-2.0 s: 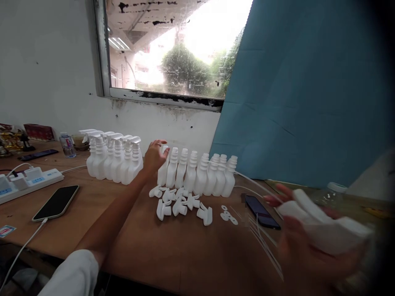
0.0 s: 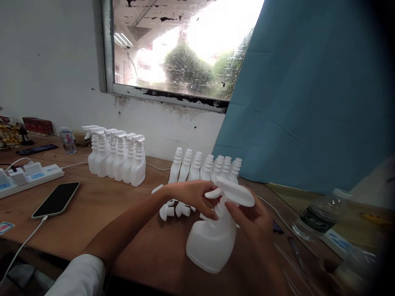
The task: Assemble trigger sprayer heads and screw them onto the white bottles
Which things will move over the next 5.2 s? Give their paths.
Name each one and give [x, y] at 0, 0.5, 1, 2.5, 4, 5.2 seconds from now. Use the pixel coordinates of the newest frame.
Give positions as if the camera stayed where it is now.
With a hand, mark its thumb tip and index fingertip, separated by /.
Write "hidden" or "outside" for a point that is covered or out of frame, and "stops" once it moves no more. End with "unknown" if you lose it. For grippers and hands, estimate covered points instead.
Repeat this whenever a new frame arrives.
white plastic bottle: [212, 239] [205, 241] [204, 238] [206, 248] [151, 168] [150, 170]
white trigger sprayer head: [232, 192] [221, 194] [219, 192] [218, 198] [149, 141] [151, 141]
white trigger sprayer head: [157, 190] [157, 190] [157, 190] [157, 190] [157, 190] [193, 243]
small white ring gasket: hidden hidden hidden hidden [235, 222] [202, 234]
left hand: [217, 224]/[214, 206] [222, 200]/[226, 188] [220, 194]/[209, 193] [186, 251]/[189, 221] [152, 178]/[148, 176] [189, 254]/[193, 238]
right hand: [225, 200]/[228, 188] [213, 204]/[211, 202] [216, 207]/[209, 204] [206, 216]/[196, 207] [235, 232]/[229, 225] [209, 239]/[202, 236]

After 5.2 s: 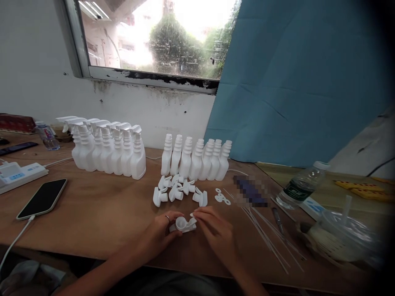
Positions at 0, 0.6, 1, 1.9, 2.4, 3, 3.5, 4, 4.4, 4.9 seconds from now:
white trigger sprayer head: [185, 224] [180, 226] [182, 225] [187, 227] [187, 228] [186, 226] [186, 226] [182, 227] [185, 226] [229, 205]
thin translucent dip tube: hidden hidden hidden hidden [260, 183] [198, 198] [197, 200] [190, 203] [197, 201] [192, 175]
small white ring gasket: [193, 215] [182, 222] hidden hidden hidden hidden hidden hidden hidden hidden
left hand: [181, 234]/[185, 220] [180, 232]/[182, 228] [180, 232]/[184, 231] [178, 232]/[184, 226] [179, 232]/[184, 223] [180, 234]/[187, 220] [180, 233]/[186, 219] [179, 234]/[184, 218] [182, 233]/[185, 222] [176, 166]/[173, 155]
right hand: [199, 219]/[193, 217] [187, 231]/[181, 226] [189, 229]/[181, 226] [255, 212]/[254, 217] [258, 195]/[257, 199] [202, 194]/[198, 192] [201, 194]/[197, 191] [183, 217]/[186, 227] [184, 224]/[184, 218] [234, 205]/[236, 201]

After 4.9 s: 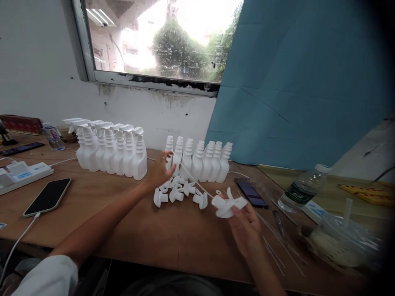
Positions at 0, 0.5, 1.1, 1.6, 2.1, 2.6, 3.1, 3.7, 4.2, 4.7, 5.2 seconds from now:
white plastic bottle: [169, 156] [163, 159] [164, 171] [187, 198] [193, 219] [191, 220] [190, 224] [190, 227] [192, 226] [192, 227] [191, 219]
white trigger sprayer head: [228, 206] [295, 210] [313, 213] [290, 177] [201, 171] [205, 174] [203, 175] [200, 178] [201, 177] [201, 177] [206, 174]
thin translucent dip tube: [193, 176] [244, 193] [228, 195] [238, 187] hidden hidden hidden hidden hidden hidden hidden
left hand: [176, 167]/[174, 156] [160, 168]/[159, 157] [155, 179]/[162, 168] [170, 209]/[182, 194] [183, 227]/[186, 209] [207, 173]/[208, 168] [203, 175]/[200, 173] [199, 178]/[198, 174] [200, 178]/[199, 174] [191, 181]/[193, 168] [181, 232]/[181, 205]
right hand: [233, 206]/[235, 202] [303, 215]/[304, 205] [316, 215]/[333, 205] [293, 177]/[301, 161] [196, 184]/[201, 175] [203, 187]/[197, 185] [193, 188]/[200, 175] [202, 186]/[197, 179] [194, 187]/[199, 179] [186, 187]/[191, 179] [193, 185]/[194, 179]

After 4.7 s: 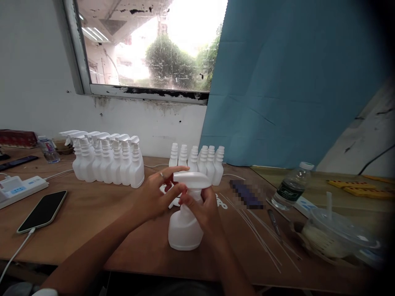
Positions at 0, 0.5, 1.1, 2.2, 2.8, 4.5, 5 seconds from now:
white plastic bottle: [186, 227] [186, 222] [147, 169] [144, 172] stops
white trigger sprayer head: [192, 180] [197, 177] [147, 142] [143, 143] stops
white trigger sprayer head: [156, 205] [156, 205] [156, 205] [157, 202] [178, 226] stops
small white ring gasket: hidden hidden [224, 205] [216, 205] [217, 212] hidden hidden
left hand: [184, 184]/[186, 173] [179, 236]/[178, 209] [148, 178]/[140, 172] [154, 213]/[161, 206] [172, 228]/[177, 223] [174, 236]/[178, 233] [174, 236]/[179, 223]
right hand: [180, 190]/[185, 183] [187, 188]/[187, 183] [204, 205]/[203, 204] [221, 213]/[214, 214] [220, 214]/[214, 212] [193, 233]/[186, 213] unknown

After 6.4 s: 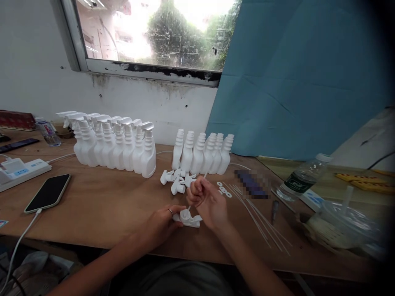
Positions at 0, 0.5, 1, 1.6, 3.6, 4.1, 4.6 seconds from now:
white plastic bottle: [177, 151] [177, 151] [177, 151] [177, 151] [177, 156] [192, 197] [184, 201]
white trigger sprayer head: [189, 219] [188, 219] [185, 219] [183, 220] hidden [250, 185] [194, 157]
thin translucent dip tube: [199, 189] [197, 186] [196, 185] [190, 187] hidden hidden hidden
left hand: [180, 224]/[186, 209] [180, 224]/[185, 210] [180, 225]/[185, 214] [180, 224]/[182, 219] [181, 157]/[184, 144] [197, 205]/[214, 186] [185, 180]/[181, 153]
right hand: [202, 181]/[203, 192] [195, 181]/[198, 198] [194, 184]/[196, 202] [191, 183]/[189, 200] unknown

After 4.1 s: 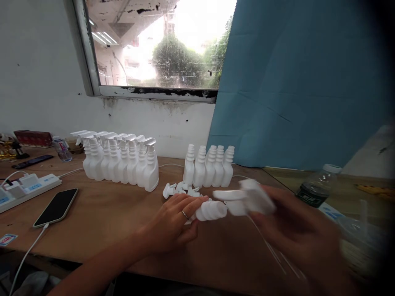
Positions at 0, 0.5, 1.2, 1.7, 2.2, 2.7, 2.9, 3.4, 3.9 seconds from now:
white plastic bottle: [191, 212] [184, 216] [188, 224] [188, 224] [186, 225] [184, 224] [184, 226] [181, 209] [159, 171]
white trigger sprayer head: [246, 199] [190, 171] [192, 176] [192, 176] [192, 177] [191, 176] [189, 177] [188, 165] [158, 142]
left hand: [195, 220]/[211, 200] [182, 194]/[179, 168] [186, 176]/[188, 168] [186, 175]/[191, 166] [185, 174]/[190, 165] [183, 174]/[187, 162] [173, 184]/[173, 169] [175, 209]/[177, 195] [159, 179]/[154, 175]
right hand: [254, 212]/[253, 190] [191, 182]/[189, 179] [191, 189]/[185, 196] [194, 190]/[186, 196] [198, 189]/[184, 190] [191, 192]/[180, 188] [184, 195]/[176, 192] [191, 193]/[190, 178] [204, 202]/[204, 193]

